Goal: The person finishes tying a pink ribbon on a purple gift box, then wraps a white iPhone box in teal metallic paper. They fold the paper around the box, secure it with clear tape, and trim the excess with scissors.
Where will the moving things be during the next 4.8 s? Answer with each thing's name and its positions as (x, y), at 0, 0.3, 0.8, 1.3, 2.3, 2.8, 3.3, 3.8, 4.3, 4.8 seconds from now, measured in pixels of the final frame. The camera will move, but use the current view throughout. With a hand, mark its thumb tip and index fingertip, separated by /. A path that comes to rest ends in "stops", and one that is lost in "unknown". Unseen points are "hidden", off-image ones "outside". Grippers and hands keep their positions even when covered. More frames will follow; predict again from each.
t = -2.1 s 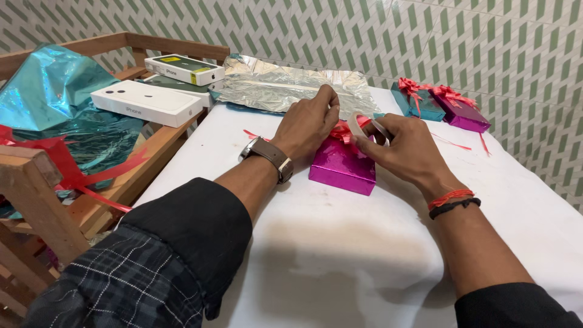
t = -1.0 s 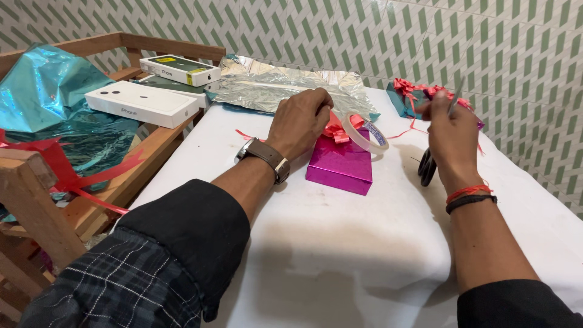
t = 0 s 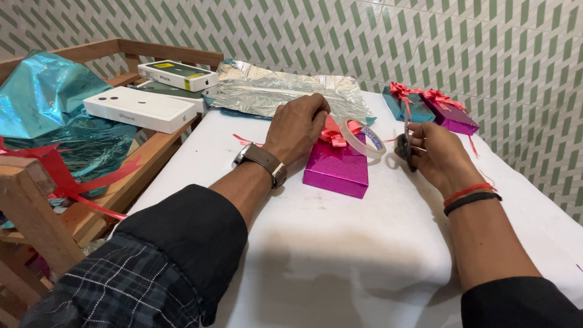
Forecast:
roll of clear tape: (364, 138) (365, 140) (365, 140) (363, 142) (365, 143) (365, 143) (365, 143) (374, 146) (390, 150) (405, 153)
black-handled scissors: (406, 138) (404, 119) (403, 118) (385, 124) (380, 124) (380, 126) (378, 127) (396, 128) (382, 135) (443, 133)
left hand: (323, 113)/(323, 112) (325, 113)/(323, 112) (326, 113)/(324, 112) (326, 114)/(325, 115) (328, 112)/(327, 112) (328, 112)/(327, 113) (327, 111)/(325, 112) (320, 99)/(318, 100) (331, 96)/(321, 106) (333, 101)/(320, 100)
right hand: (417, 125)/(406, 127) (416, 111)/(410, 115) (422, 102)/(386, 93) (429, 82)/(366, 101) (414, 88)/(358, 105) (408, 92)/(359, 107) (405, 96)/(359, 106) (392, 109)/(384, 106) (358, 141)/(367, 141) (424, 142)/(430, 137)

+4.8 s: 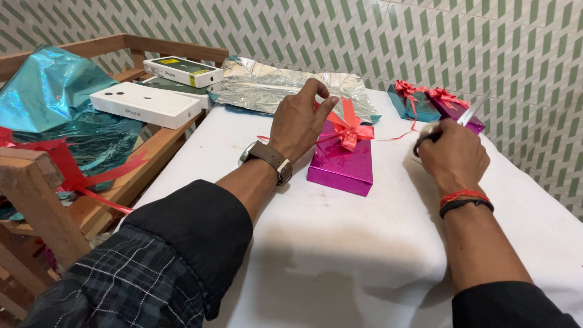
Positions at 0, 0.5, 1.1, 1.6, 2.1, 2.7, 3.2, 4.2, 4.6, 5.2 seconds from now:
roll of clear tape: (404, 150) (422, 155) (431, 159) stops
black-handled scissors: (446, 131) (435, 140) (461, 132) (455, 137) (450, 141) (446, 157) (456, 168) stops
left hand: (336, 98)/(323, 97) (330, 89)/(313, 82) (330, 87)/(315, 90) (327, 93)/(317, 94) (328, 93)/(319, 97) (340, 94)/(331, 94) (334, 98)/(332, 102) (340, 107)/(339, 110) (341, 106)/(340, 109) (343, 108)/(339, 105)
right hand: (427, 140)/(433, 135) (410, 159)/(446, 137) (434, 136)/(481, 126) (443, 138)/(462, 125) (437, 154)/(458, 147) (451, 171)/(447, 160) (397, 90)/(393, 89) (352, 112)/(348, 106) (356, 110)/(352, 108) (363, 107)/(358, 105)

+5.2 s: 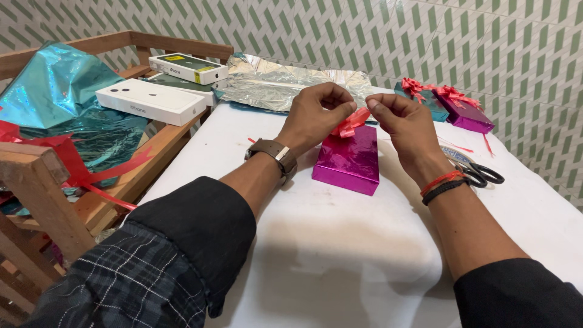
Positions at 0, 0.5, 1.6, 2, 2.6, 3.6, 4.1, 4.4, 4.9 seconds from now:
left hand: (351, 106)/(348, 104) (353, 105)/(352, 103) (350, 103)/(350, 103) (351, 105)/(352, 103) (351, 100)/(351, 99) (352, 99)/(352, 100) (338, 87)/(335, 95) (343, 121)/(346, 119) (341, 99)/(322, 100)
right hand: (372, 106)/(367, 104) (364, 109)/(360, 104) (362, 109)/(360, 105) (359, 109)/(357, 109) (365, 106)/(361, 108) (364, 107)/(360, 106) (377, 99)/(373, 99) (371, 107)/(366, 109) (374, 97)/(367, 98)

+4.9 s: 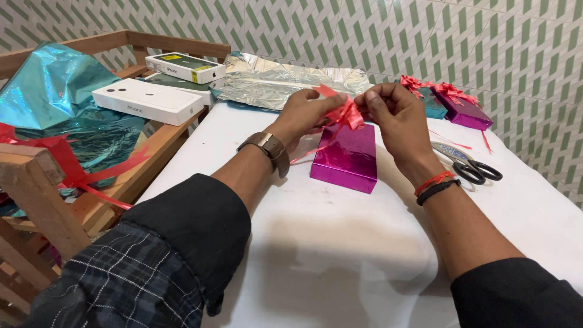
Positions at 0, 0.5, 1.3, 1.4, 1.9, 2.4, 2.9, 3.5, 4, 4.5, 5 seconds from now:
pink ribbon bow: (345, 112) (345, 112) (352, 94) (352, 90) (345, 93) (349, 94) (359, 102) (356, 111) (354, 113) (351, 110) (351, 98)
left hand: (339, 98)/(320, 99) (333, 95)/(333, 93) (345, 100)/(307, 59) (348, 100)/(320, 78) (341, 111)/(334, 107) (333, 111)/(320, 82) (353, 117)/(353, 88) (347, 125)/(346, 116) (345, 122)/(347, 114) (347, 121)/(343, 110) (340, 109)/(333, 93)
right hand: (371, 95)/(364, 96) (378, 89)/(371, 94) (378, 90)/(371, 97) (376, 92)/(367, 97) (364, 100)/(352, 108) (373, 95)/(364, 101) (383, 92)/(376, 94) (377, 94)/(371, 100) (377, 91)/(370, 99) (380, 91)/(374, 97) (382, 93)/(375, 99)

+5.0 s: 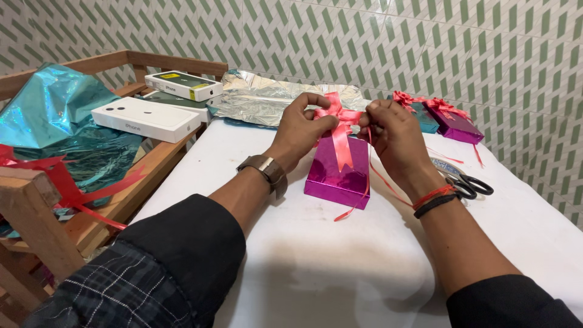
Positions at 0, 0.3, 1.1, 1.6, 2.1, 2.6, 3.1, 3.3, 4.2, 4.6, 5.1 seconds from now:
pink ribbon bow: (339, 118) (339, 117) (335, 113) (336, 117) (340, 116) (334, 107) (339, 104) (343, 104) (347, 109) (347, 111) (326, 105)
left hand: (334, 122)/(328, 106) (335, 120)/(325, 104) (330, 119)/(313, 97) (343, 131)/(326, 98) (340, 126)/(332, 113) (332, 113)/(331, 109) (337, 113)/(334, 109) (339, 113)/(335, 109) (346, 117)/(342, 115) (337, 113)/(341, 118) (317, 102)/(319, 108)
right hand: (374, 106)/(368, 112) (374, 107)/(366, 113) (365, 112)/(359, 118) (350, 121)/(344, 124) (352, 117)/(347, 123) (348, 117)/(347, 120) (349, 112)/(360, 103) (350, 113)/(358, 101) (349, 115)/(349, 121) (348, 117)/(349, 116) (379, 92)/(401, 82)

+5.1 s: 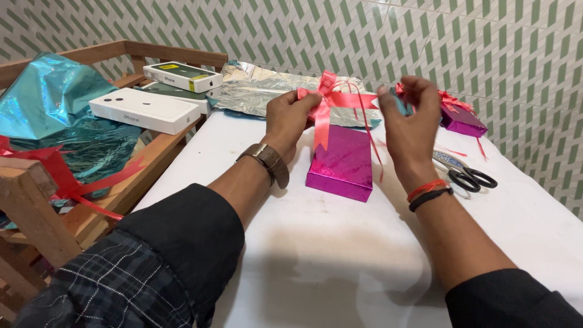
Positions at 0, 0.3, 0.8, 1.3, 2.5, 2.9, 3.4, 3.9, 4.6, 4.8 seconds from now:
purple wrapped gift box: (342, 163) (342, 163) (342, 163) (342, 163) (334, 132) (332, 127) (332, 128) (333, 125) (327, 109) (326, 107)
pink ribbon bow: (326, 98) (335, 94) (348, 97) (361, 126) (372, 75) (335, 90) (336, 92) (330, 91) (320, 80) (320, 78)
left hand: (318, 96)/(319, 102) (326, 92)/(328, 96) (341, 97)/(343, 102) (331, 133)/(311, 144) (329, 101)/(332, 111) (325, 97)/(329, 100) (328, 98)/(328, 97) (325, 97)/(328, 99) (305, 95)/(290, 83) (307, 89)/(297, 84)
right hand: (381, 85)/(403, 75) (339, 114)/(337, 123) (355, 104)/(349, 108) (368, 124)/(368, 127) (371, 81)/(380, 74) (345, 104)/(348, 92) (345, 98)/(347, 91) (342, 107)/(337, 93) (364, 92)/(339, 116) (348, 111)/(339, 115)

